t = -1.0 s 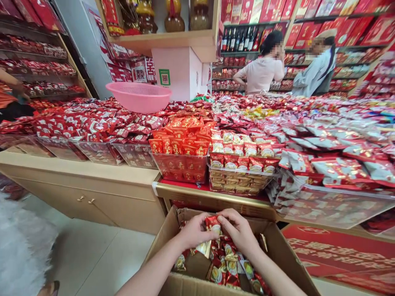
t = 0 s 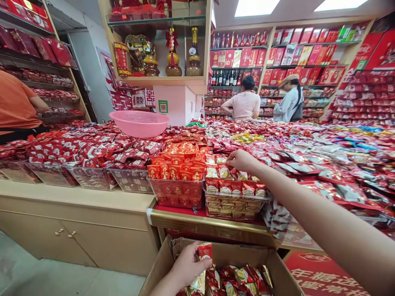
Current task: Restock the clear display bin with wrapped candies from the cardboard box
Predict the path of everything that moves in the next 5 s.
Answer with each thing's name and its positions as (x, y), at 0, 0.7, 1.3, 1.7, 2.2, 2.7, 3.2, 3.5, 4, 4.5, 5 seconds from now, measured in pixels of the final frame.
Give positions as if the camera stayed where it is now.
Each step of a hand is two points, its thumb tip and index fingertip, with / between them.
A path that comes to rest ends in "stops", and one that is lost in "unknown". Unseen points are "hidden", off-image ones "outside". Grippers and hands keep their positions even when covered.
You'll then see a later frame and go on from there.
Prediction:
red and gold wrapped candy: (205, 252) (210, 259) (220, 262) (249, 163) (238, 169) stops
red and gold wrapped candy: (198, 282) (203, 292) (208, 291) (205, 286) (201, 288) (201, 289) (209, 258) (211, 250) (210, 244) (210, 244) (213, 251)
left hand: (212, 261)/(212, 251) (218, 271)/(215, 243) (223, 277)/(218, 240) (217, 269)/(216, 259) (213, 273)/(215, 263) (212, 275)/(214, 265) (210, 258)/(209, 241) (210, 251)/(207, 235) (204, 240)/(208, 240) (209, 246)/(203, 233) (211, 251)/(208, 240)

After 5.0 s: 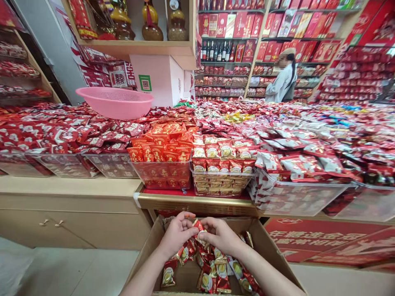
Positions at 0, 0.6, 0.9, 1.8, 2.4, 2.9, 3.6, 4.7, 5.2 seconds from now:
red and gold wrapped candy: (199, 228) (240, 141) (238, 148) (242, 149) stops
open cardboard box: (211, 263) (211, 263) (211, 263) (211, 263) (211, 263) (215, 279) (220, 274) outside outside
left hand: (198, 228)/(195, 218) (195, 225)/(193, 223) (197, 230)/(196, 227) (200, 242)/(200, 237) outside/(188, 268) outside outside outside outside
right hand: (201, 236)/(198, 228) (239, 138)/(247, 137) (240, 147)/(240, 142) unknown

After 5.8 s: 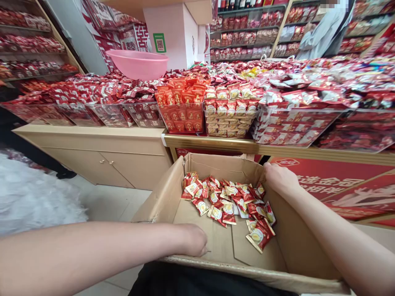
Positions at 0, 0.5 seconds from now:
right hand: (269, 171)/(266, 172) (247, 168)/(245, 156)

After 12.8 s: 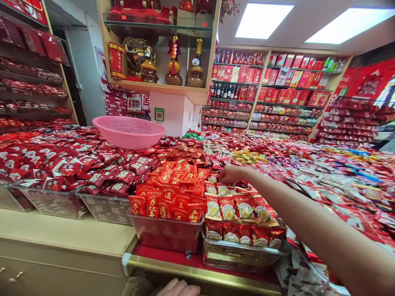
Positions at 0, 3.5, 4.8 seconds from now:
right hand: (221, 184)/(221, 186) (218, 180)/(214, 179) unknown

